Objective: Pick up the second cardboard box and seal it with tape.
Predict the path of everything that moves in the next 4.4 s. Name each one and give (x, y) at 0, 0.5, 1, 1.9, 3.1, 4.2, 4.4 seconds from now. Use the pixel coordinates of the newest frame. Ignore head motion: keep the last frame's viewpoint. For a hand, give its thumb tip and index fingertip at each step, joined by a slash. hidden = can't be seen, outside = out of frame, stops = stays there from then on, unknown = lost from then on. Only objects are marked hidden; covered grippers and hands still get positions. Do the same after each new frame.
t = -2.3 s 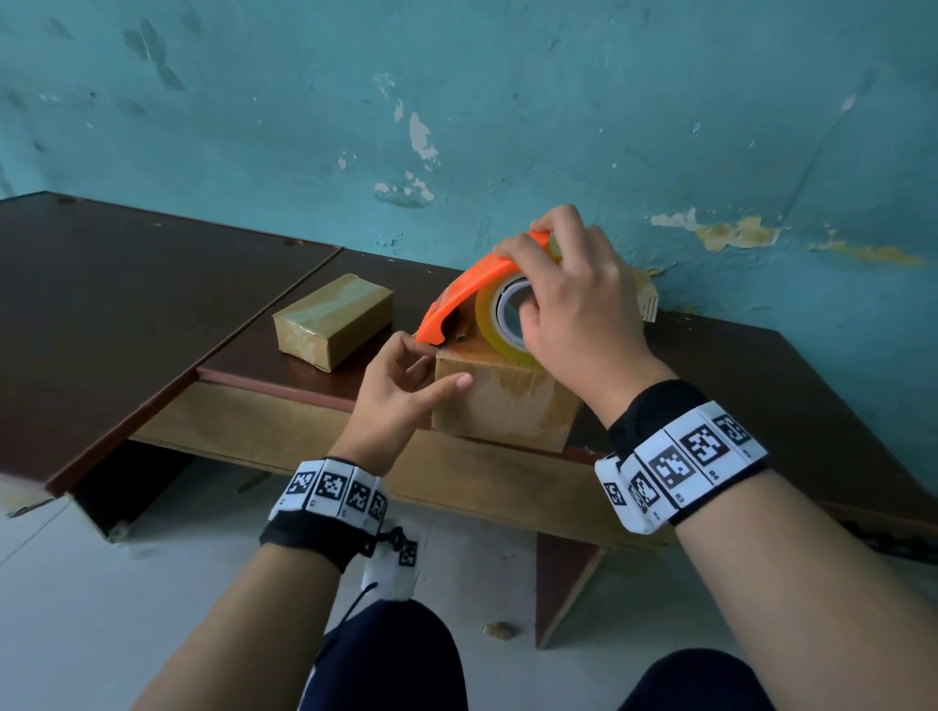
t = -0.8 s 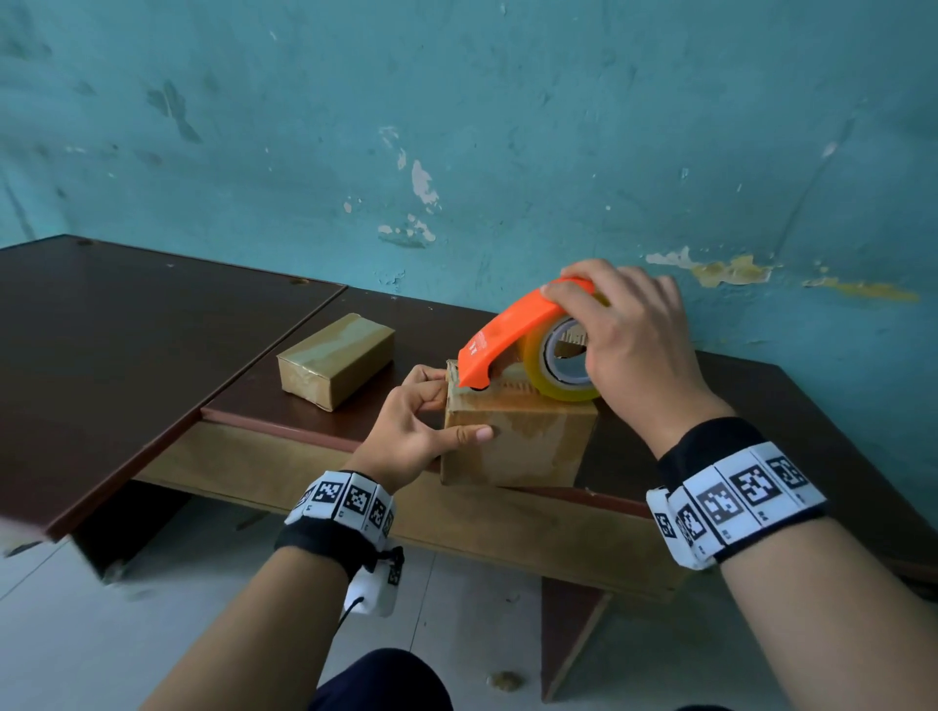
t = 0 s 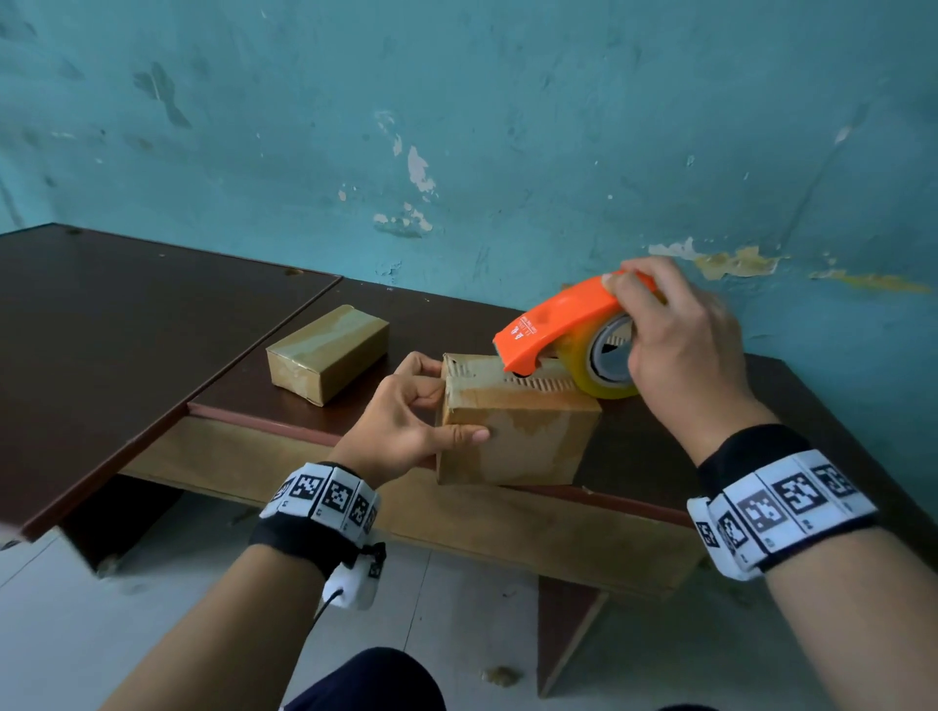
orange tape dispenser with yellowish roll: (579, 331) (590, 339) (584, 348) (630, 380) (633, 364) (609, 395) (653, 426)
left hand: (479, 432)/(479, 403) (474, 424)/(444, 377) (547, 444)/(511, 383) (540, 427)/(505, 376) (533, 432)/(507, 373) (520, 427)/(501, 369) (521, 432)/(501, 370)
right hand: (646, 322)/(617, 285) (649, 330)/(619, 292) (629, 332)/(590, 294) (689, 387)/(663, 326) (693, 341)/(677, 312) (651, 359)/(631, 349) (696, 399)/(688, 397)

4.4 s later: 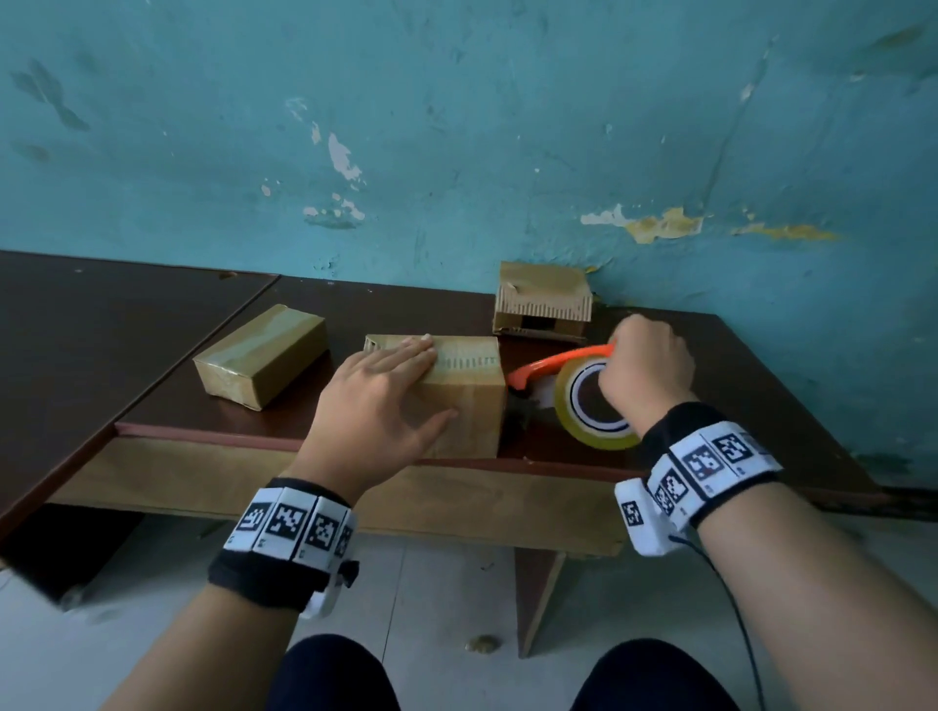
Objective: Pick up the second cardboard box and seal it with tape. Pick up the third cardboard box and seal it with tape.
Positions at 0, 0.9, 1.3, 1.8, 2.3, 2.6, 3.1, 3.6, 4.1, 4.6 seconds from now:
medium brown cardboard box: (451, 396) (451, 395) (439, 394) (434, 389) (436, 384) (426, 383) (378, 375) (345, 356) (328, 345) (328, 342)
cardboard box with torn corrugated flaps: (542, 301) (542, 301) (542, 301) (542, 301) (542, 301) (542, 301) (542, 301) (542, 301) (519, 277) (519, 284)
left hand: (453, 412)/(432, 353) (452, 409)/(433, 352) (421, 372)/(421, 347) (359, 348)/(366, 375) (451, 453)/(378, 363) (401, 430)/(391, 386) (324, 408)/(338, 416) (290, 420)/(289, 338) (332, 393)/(339, 320) (346, 410)/(350, 335)
right hand: (623, 361)/(616, 360) (591, 399)/(638, 413) (483, 349)/(478, 363) (483, 382)/(484, 360) (454, 379)/(508, 362) (425, 411)/(448, 382) (386, 397)/(398, 377) (343, 390)/(356, 380) (514, 301)/(523, 303) (504, 299)/(519, 276)

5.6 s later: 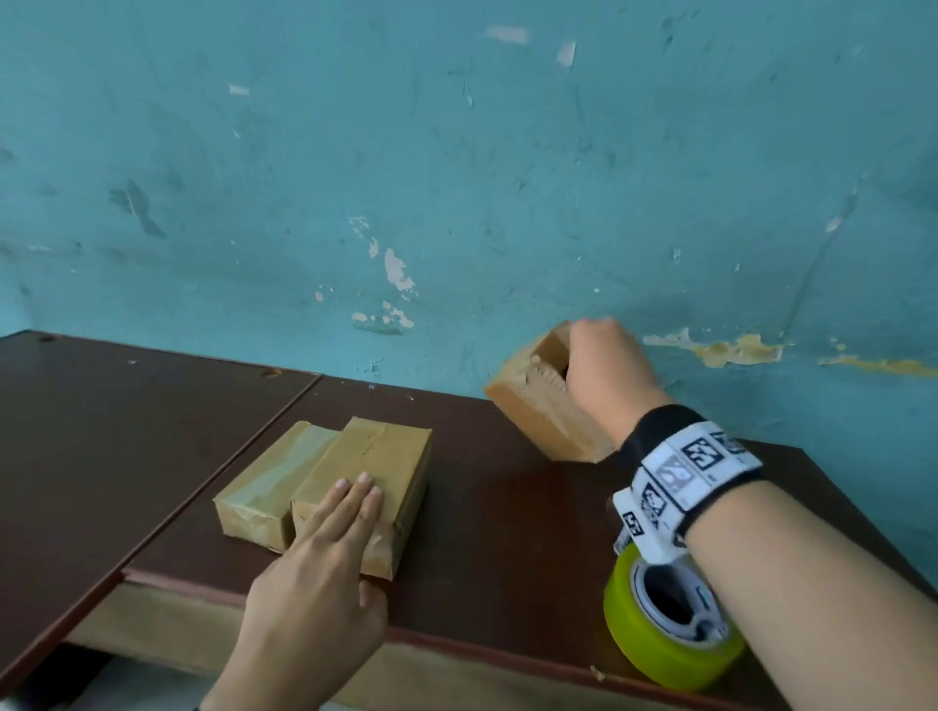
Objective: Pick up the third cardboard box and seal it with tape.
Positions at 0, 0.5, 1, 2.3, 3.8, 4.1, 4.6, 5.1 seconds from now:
orange tape dispenser with yellowish roll: (667, 613) (667, 613) (667, 613) (683, 462) (640, 520) (616, 535) (611, 538) (591, 552)
cardboard box with torn corrugated flaps: (551, 399) (515, 482) (520, 575) (531, 572) (586, 593) (580, 600) stops
left hand: (363, 586)/(385, 487) (372, 571)/(379, 474) (488, 538)/(478, 451) (495, 556)/(496, 510) (550, 591)/(552, 534) (501, 553)/(539, 535) (487, 522)/(512, 537) (465, 541)/(485, 561)
right hand: (596, 351)/(573, 359) (547, 387)/(507, 367) (477, 464)/(507, 514) (708, 453)/(733, 419) (686, 506)/(647, 437) (671, 503)/(618, 445) (673, 505)/(610, 449) (641, 493)/(567, 455)

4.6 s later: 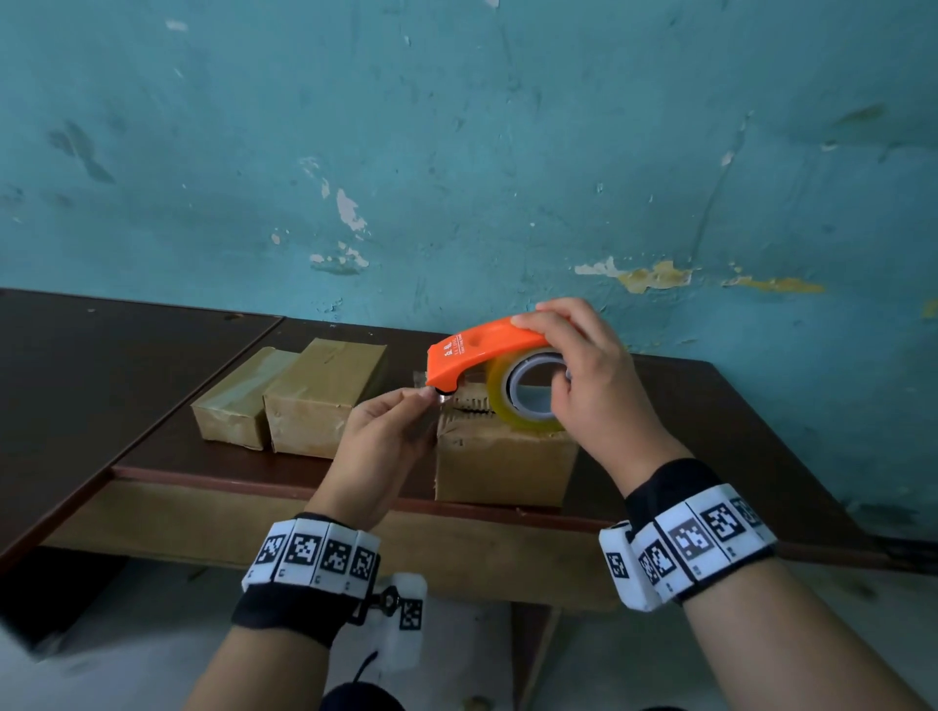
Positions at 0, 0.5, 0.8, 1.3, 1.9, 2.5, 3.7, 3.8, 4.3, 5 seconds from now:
orange tape dispenser with yellowish roll: (509, 369) (490, 373) (485, 376) (483, 375) (481, 374) (487, 372) (499, 372) (502, 372) (507, 375) (539, 369)
left hand: (427, 392)/(447, 401) (414, 419)/(429, 430) (428, 418)/(425, 439) (427, 425)/(434, 424) (473, 446)/(475, 418) (491, 439)/(457, 399) (483, 441)/(472, 430) (483, 444)/(474, 424) (487, 439)/(456, 433) (488, 446)/(459, 404)
right hand: (572, 369)/(521, 325) (548, 361)/(488, 333) (541, 361)/(482, 336) (547, 366)/(483, 337) (543, 366)/(485, 334) (548, 371)/(487, 334) (548, 362)/(481, 337) (549, 361)/(482, 335) (561, 364)/(499, 339) (582, 361)/(540, 331)

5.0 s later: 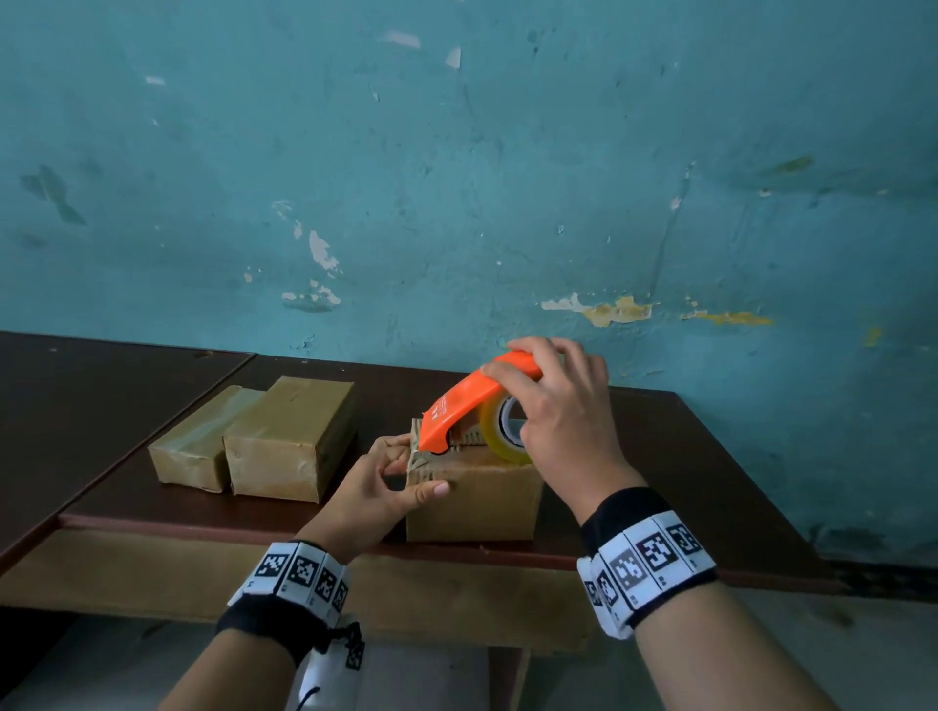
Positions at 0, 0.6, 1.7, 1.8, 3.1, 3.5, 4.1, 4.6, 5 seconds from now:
orange tape dispenser with yellowish roll: (491, 408) (543, 418) (579, 443) (577, 447) (547, 443) (529, 436) (568, 474) (557, 488) (575, 490)
cardboard box with torn corrugated flaps: (473, 487) (472, 480) (458, 477) (457, 477) (422, 469) stops
left hand: (447, 485)/(422, 442) (441, 489)/(419, 442) (431, 490)/(421, 454) (427, 495)/(423, 461) (405, 484)/(395, 424) (410, 476)/(399, 428) (400, 480)/(395, 432) (408, 488)/(401, 439) (414, 493)/(407, 438)
right hand: (537, 398)/(496, 370) (586, 405)/(570, 382) (623, 450)/(594, 396) (626, 458)/(594, 402) (596, 436)/(559, 396) (564, 418)/(544, 390) (596, 453)/(578, 438) (574, 477)/(580, 474) (424, 489)/(416, 438)

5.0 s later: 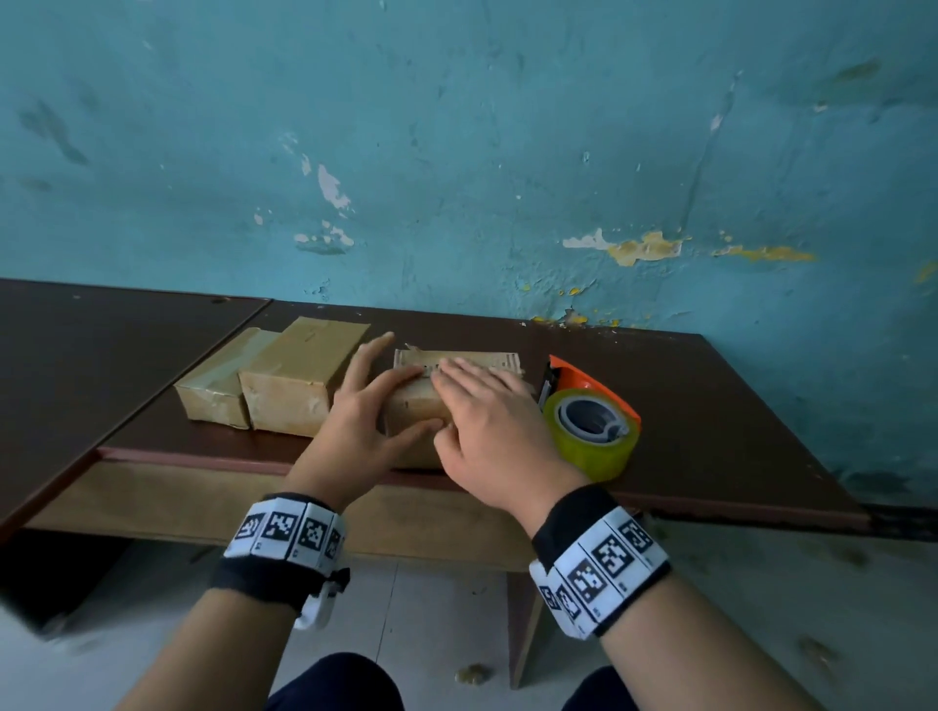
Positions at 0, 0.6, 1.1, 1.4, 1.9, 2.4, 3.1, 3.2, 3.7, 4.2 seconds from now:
cardboard box with torn corrugated flaps: (447, 406) (460, 408) (454, 409) (454, 411) (459, 409) (449, 408) (468, 410) stops
left hand: (437, 425)/(428, 372) (440, 420)/(432, 379) (430, 403)/(394, 350) (434, 408)/(396, 356) (405, 417)/(382, 364) (409, 411)/(366, 368) (436, 437)/(413, 362) (439, 433)/(415, 363) (445, 438)/(431, 376) (448, 437)/(432, 379)
right hand: (447, 422)/(437, 373) (514, 417)/(490, 360) (491, 438)/(526, 367) (502, 437)/(524, 367) (518, 410)/(533, 380) (501, 427)/(520, 421) (493, 453)/(514, 377) (498, 454)/(513, 377) (518, 452)/(520, 379) (610, 411)/(625, 419)

